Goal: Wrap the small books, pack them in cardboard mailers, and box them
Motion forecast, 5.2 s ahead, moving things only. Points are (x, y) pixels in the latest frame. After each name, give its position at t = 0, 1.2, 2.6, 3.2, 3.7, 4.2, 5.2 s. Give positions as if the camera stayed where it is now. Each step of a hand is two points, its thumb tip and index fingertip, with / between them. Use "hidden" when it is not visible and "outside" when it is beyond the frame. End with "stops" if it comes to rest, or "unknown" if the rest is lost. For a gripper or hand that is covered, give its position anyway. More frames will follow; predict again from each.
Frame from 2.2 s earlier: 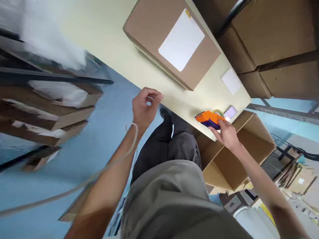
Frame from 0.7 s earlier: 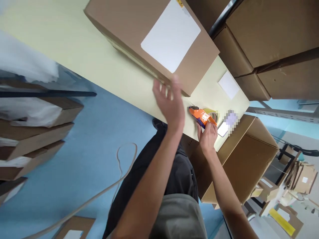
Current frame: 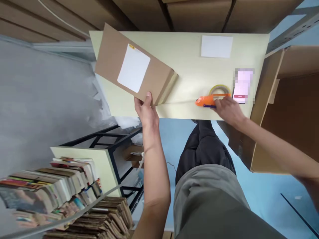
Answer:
brown cardboard mailer: (136, 68) (137, 75) (135, 74) (135, 73) (137, 74) (136, 73) (126, 57)
orange and blue tape dispenser: (213, 99) (169, 97) (164, 99) (165, 99) (202, 69) (189, 63) (195, 88)
left hand: (148, 89)/(145, 85) (131, 79)/(117, 69) (142, 70)/(115, 58) (143, 71)/(116, 58) (145, 70)/(118, 56) (145, 70)/(119, 55) (157, 61)/(150, 65)
right hand: (209, 103)/(213, 105) (175, 101)/(170, 102) (170, 104)/(167, 104) (172, 104)/(168, 104) (204, 73)/(203, 75) (190, 70)/(193, 68) (198, 94)/(194, 88)

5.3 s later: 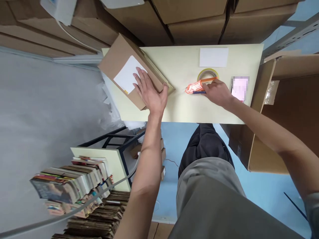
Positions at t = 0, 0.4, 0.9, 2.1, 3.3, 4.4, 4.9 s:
brown cardboard mailer: (135, 73) (137, 73) (138, 77) (140, 78) (137, 95) (133, 101) (148, 82)
orange and blue tape dispenser: (202, 84) (190, 80) (198, 65) (204, 81) stops
left hand: (160, 77)/(162, 82) (170, 85)/(157, 75) (174, 91)/(156, 72) (170, 95)/(158, 81) (115, 86)/(127, 93) unknown
right hand: (202, 92)/(202, 85) (187, 85)/(191, 82) (193, 71)/(197, 67) (173, 101)/(171, 97) (171, 96)/(174, 102) (164, 104)/(175, 110) (176, 101)/(177, 97)

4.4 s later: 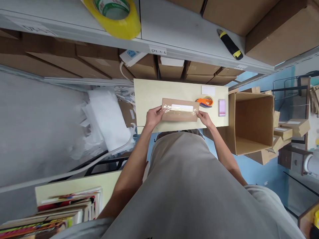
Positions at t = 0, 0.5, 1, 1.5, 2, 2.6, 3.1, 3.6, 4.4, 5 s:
brown cardboard mailer: (180, 110) (176, 102) (174, 99) stops
orange and blue tape dispenser: (204, 102) (204, 102) (203, 102) (206, 96) (204, 46) (182, 23) (186, 36) stops
white shipping label: (208, 90) (208, 90) (208, 90) (208, 90) (208, 90) (208, 90) (208, 90) (204, 90) (209, 87) (198, 88)
right hand: (196, 112)/(196, 116) (190, 113)/(189, 110) (207, 108)/(204, 104) (208, 103)/(208, 101) (215, 63)/(213, 56) (191, 36)/(186, 22) (213, 91)/(212, 91) (210, 92)/(209, 93) (204, 91)/(202, 90) (199, 86)/(199, 90)

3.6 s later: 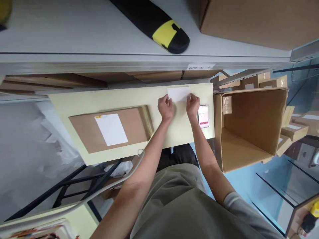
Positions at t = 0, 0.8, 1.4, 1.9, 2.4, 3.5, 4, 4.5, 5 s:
white shipping label: (178, 94) (178, 94) (161, 96) (161, 97) (142, 133) outside outside outside outside
left hand: (170, 100)/(170, 95) (164, 88)/(164, 92) (154, 88)/(151, 101) (154, 91)/(150, 105) (116, 132)/(123, 137) (86, 219)/(87, 187) outside/(49, 223) outside outside
right hand: (189, 95)/(189, 94) (170, 101)/(170, 97) (169, 87)/(171, 94) (169, 87)/(171, 93) (165, 98)/(166, 111) outside/(100, 196) outside/(60, 230) outside outside/(40, 235)

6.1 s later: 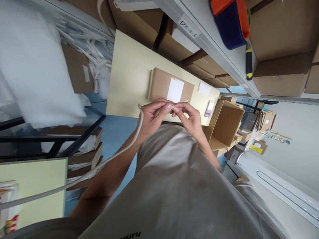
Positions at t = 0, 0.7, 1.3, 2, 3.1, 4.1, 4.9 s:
white shipping label: (172, 107) (135, 94) (102, 83) (194, 106) (196, 111) (177, 107) (175, 91)
right hand: (173, 108)/(170, 110) (155, 89)/(159, 92) (109, 53)/(121, 68) (201, 106)/(198, 101) (205, 109)/(202, 102) (185, 110)/(183, 113) (180, 92)/(181, 94)

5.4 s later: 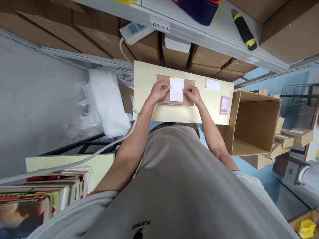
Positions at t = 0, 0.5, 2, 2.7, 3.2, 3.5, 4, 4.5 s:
left hand: (171, 87)/(169, 89) (171, 87)/(169, 89) (169, 87)/(169, 88) (169, 88)/(170, 90) (169, 89)/(170, 90) (170, 88)/(170, 90) (171, 87)/(168, 88) (176, 88)/(179, 84)
right hand: (181, 89)/(183, 92) (181, 89)/(183, 92) (181, 88)/(183, 91) (180, 88)/(183, 92) (182, 91)/(182, 93) (180, 92)/(182, 93) (180, 89)/(184, 89) (181, 86)/(180, 84)

